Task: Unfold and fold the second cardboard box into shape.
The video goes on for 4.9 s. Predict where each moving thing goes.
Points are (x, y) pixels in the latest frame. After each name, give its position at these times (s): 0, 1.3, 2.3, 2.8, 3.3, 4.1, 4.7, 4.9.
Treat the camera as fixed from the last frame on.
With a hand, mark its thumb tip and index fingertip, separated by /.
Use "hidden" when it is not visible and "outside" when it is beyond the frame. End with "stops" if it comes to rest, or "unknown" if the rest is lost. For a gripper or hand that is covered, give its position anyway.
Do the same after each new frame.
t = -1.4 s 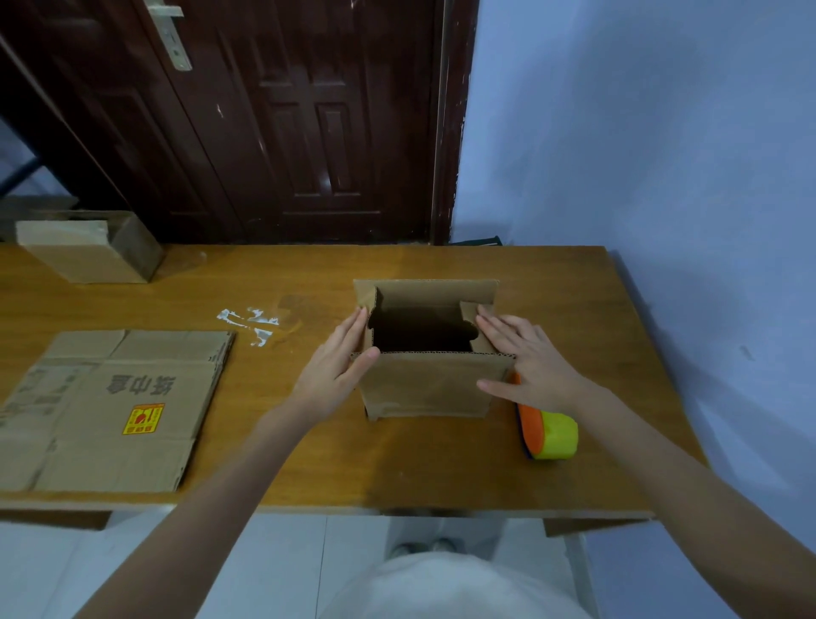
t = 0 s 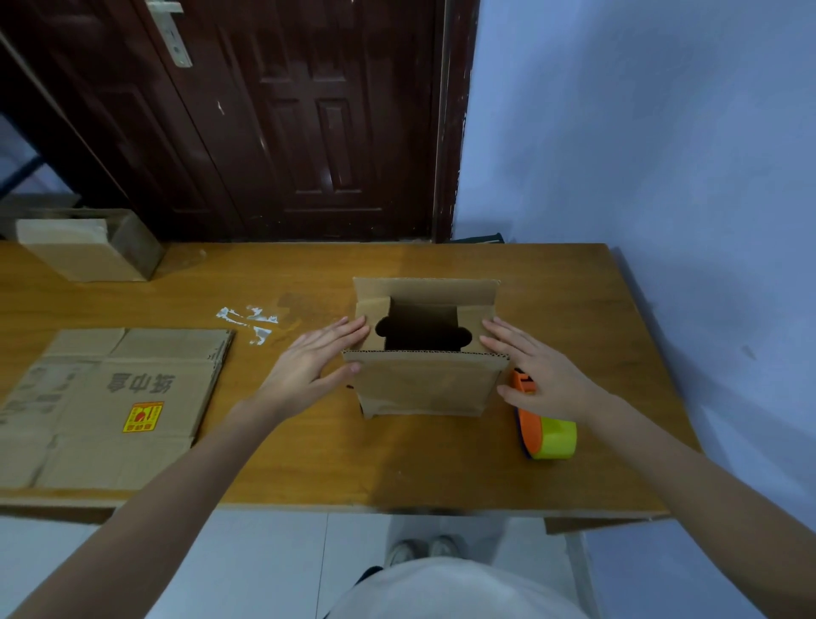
left hand: (361, 361)/(368, 322) (367, 342)/(345, 282) (364, 327)/(371, 319) (369, 330)/(339, 317) (362, 325)/(356, 296) (366, 405)/(356, 363) (365, 409)/(354, 373) (366, 410)/(355, 376)
right hand: (496, 383)/(481, 333) (484, 352)/(502, 280) (483, 329)/(476, 323) (477, 330)/(499, 308) (482, 326)/(482, 294) (477, 407)/(482, 376) (479, 374)/(487, 376) (476, 376)/(488, 373)

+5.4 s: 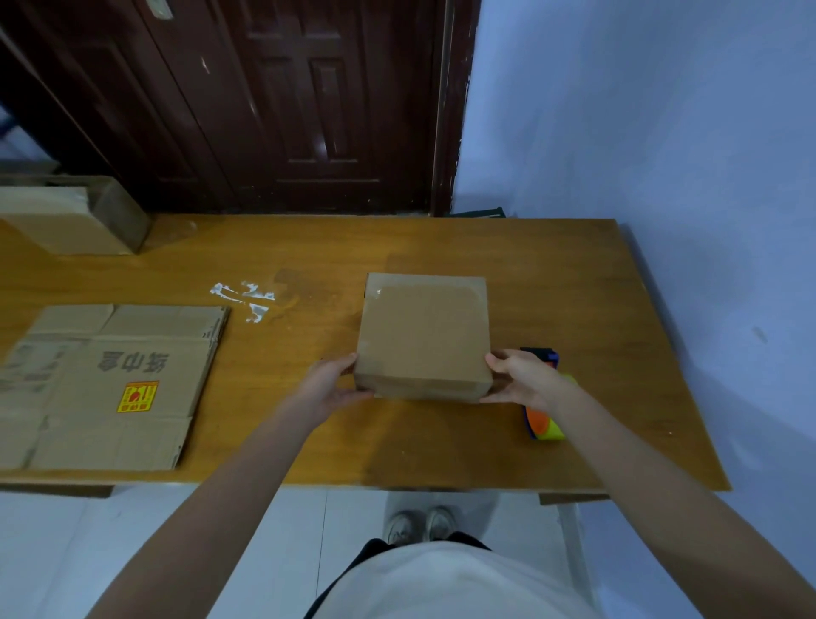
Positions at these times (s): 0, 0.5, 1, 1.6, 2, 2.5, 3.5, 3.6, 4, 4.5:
small brown cardboard box: (423, 337) (418, 332) (422, 362) (420, 363) (424, 368) (426, 369) (429, 378) stops
left hand: (359, 356)/(359, 360) (361, 371)/(358, 361) (370, 416)/(358, 385) (342, 346)/(354, 361) (352, 355)/(351, 347) (363, 350)/(353, 348) (348, 368)/(367, 346) (357, 382)/(370, 350) (366, 360)/(343, 317) (366, 359)/(369, 352)
right hand: (481, 361)/(481, 356) (474, 382)/(482, 350) (462, 415)/(485, 366) (488, 340)/(483, 361) (472, 359)/(470, 378) (471, 362)/(474, 377) (512, 369)/(487, 361) (510, 378)/(486, 358) (486, 383)/(505, 309) (495, 375)/(485, 351)

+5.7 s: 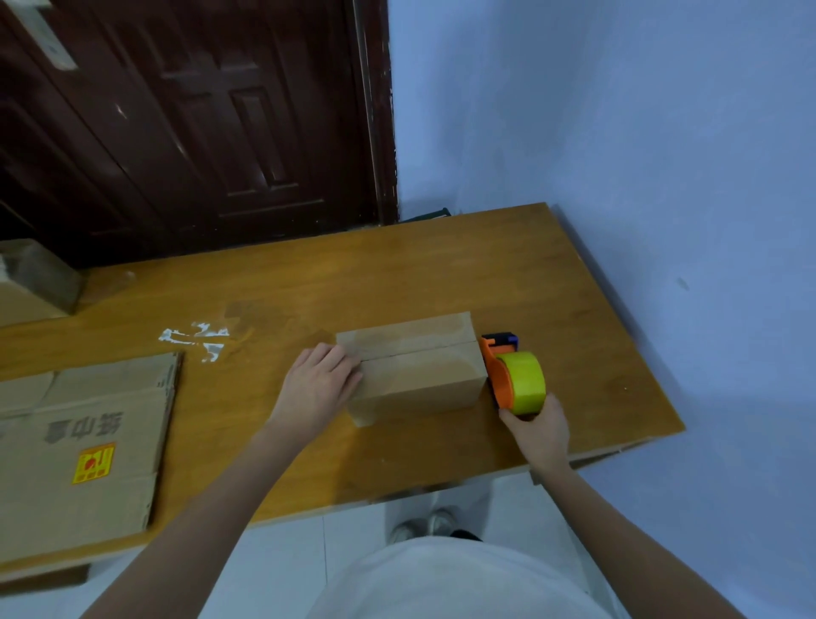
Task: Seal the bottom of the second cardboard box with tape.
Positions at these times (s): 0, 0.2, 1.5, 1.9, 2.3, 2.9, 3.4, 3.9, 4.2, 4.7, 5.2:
small brown cardboard box: (412, 368) (414, 368) (403, 383) stops
orange and blue tape dispenser with yellow tape: (514, 375) (523, 367) (371, 321) (376, 323) (379, 321) (410, 316) (402, 318) (385, 321) (384, 317) (379, 319) (350, 310)
left hand: (358, 371)/(351, 366) (358, 366)/(352, 368) (370, 345)/(377, 329) (371, 345)/(370, 345) (465, 329)/(448, 289) (421, 307)/(426, 291) (401, 312)/(398, 297) (410, 317)/(402, 298) (407, 317)/(394, 310) (414, 329)/(397, 315) (408, 331)/(398, 319)
right hand: (499, 410)/(526, 402) (520, 399)/(541, 395) (430, 363)/(438, 333) (429, 351)/(434, 323) (423, 347)/(430, 314) (433, 353)/(434, 317) (430, 353)/(436, 319) (429, 352)/(434, 323) (428, 352)/(435, 324) (434, 354)/(444, 324) (406, 339)/(408, 290)

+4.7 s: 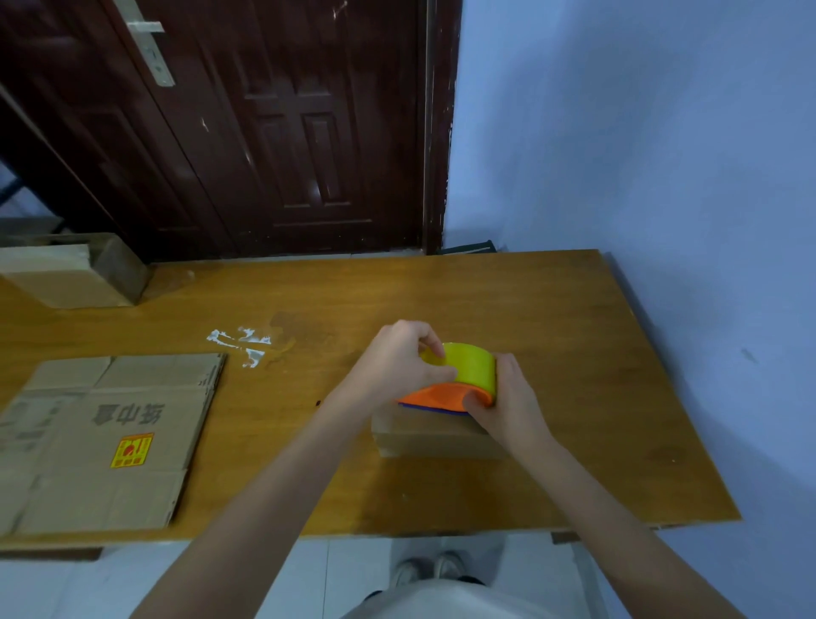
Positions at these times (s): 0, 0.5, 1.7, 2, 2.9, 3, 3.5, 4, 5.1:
orange and blue tape dispenser with yellow tape: (450, 379) (447, 380) (452, 381) (452, 381) (454, 380) (453, 380) (452, 383) (451, 382) (434, 389)
left hand: (458, 370)/(442, 353) (452, 371)/(443, 358) (457, 369)/(438, 366) (456, 369)/(439, 369) (431, 351)/(428, 347) (426, 353)/(424, 355) (426, 348)/(444, 340) (445, 351)/(425, 366) (359, 380)/(349, 385)
right hand: (472, 395)/(485, 365) (448, 378)/(455, 329) (451, 381)/(455, 339) (450, 380)/(455, 339) (448, 383)/(453, 338) (450, 382)/(453, 340) (455, 385)/(459, 344) (450, 386)/(450, 342) (460, 394)/(454, 330)

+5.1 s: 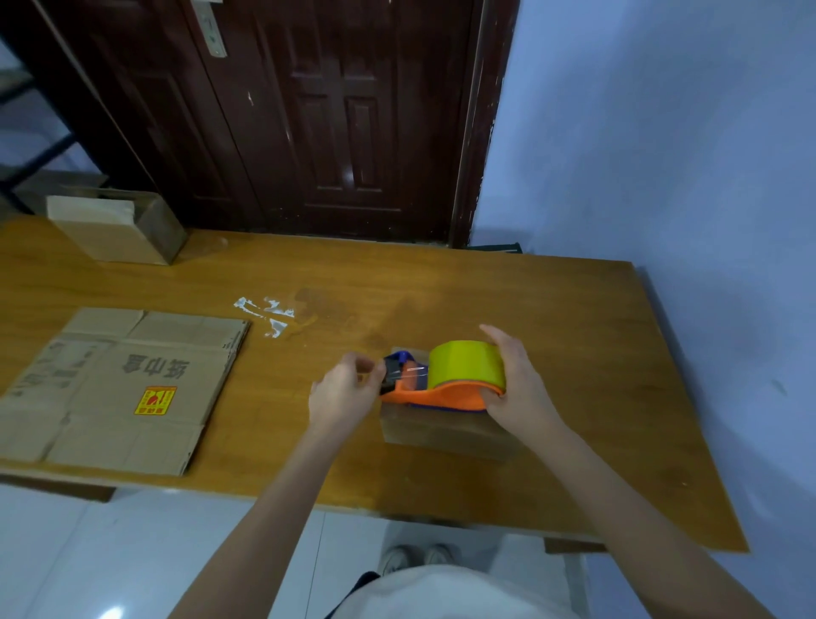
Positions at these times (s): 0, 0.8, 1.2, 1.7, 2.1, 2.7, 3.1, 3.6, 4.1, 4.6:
small brown cardboard box: (447, 421) (447, 421) (447, 421) (447, 421) (447, 421) (447, 421) (456, 463) (446, 457) stops
orange and blue tape dispenser with yellow tape: (450, 378) (441, 378) (431, 376) (428, 379) (428, 380) (453, 360) (455, 368) (453, 359) (455, 356) (481, 397)
left hand: (378, 359)/(367, 364) (358, 355)/(344, 369) (345, 365)/(342, 383) (341, 378)/(340, 371) (348, 389)/(353, 371) (384, 391)/(385, 367) (431, 415)/(389, 362) (420, 367)/(390, 340) (423, 356)/(399, 356) (393, 397)/(401, 412)
right hand: (476, 386)/(478, 322) (469, 386)/(474, 341) (460, 383)/(463, 339) (459, 383)/(464, 335) (460, 369)/(480, 339) (490, 362)/(501, 343) (485, 367)/(507, 351) (486, 350)/(492, 338) (470, 349)/(498, 311) (515, 380)/(535, 363)

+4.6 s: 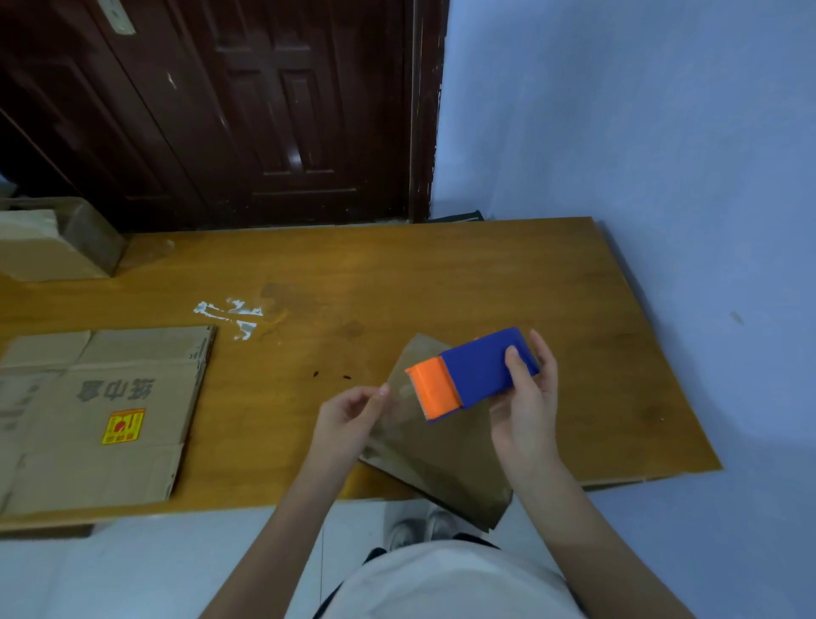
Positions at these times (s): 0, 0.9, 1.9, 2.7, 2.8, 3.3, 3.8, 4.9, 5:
small brown cardboard box: (437, 434) (437, 434) (437, 434) (456, 431) (455, 431) (447, 415) (414, 381) (418, 364) (413, 364)
orange and blue tape dispenser with yellow tape: (474, 371) (486, 375) (497, 367) (540, 349) (542, 347) (569, 340) (579, 313) (452, 293) (440, 297)
left hand: (385, 384)/(396, 399) (399, 391)/(402, 414) (411, 399)/(410, 388) (367, 510)/(419, 425) (362, 485)/(430, 424) (377, 477)/(429, 414) (385, 396)/(406, 336) (382, 363)/(398, 344) (380, 352)/(398, 356)
right hand: (505, 349)/(522, 330) (527, 352)/(541, 349) (479, 354)/(537, 325) (541, 328)/(601, 308) (544, 325)/(602, 304) (574, 321)/(636, 303) (589, 288)/(654, 273) (467, 269)/(504, 266) (455, 273)/(492, 271)

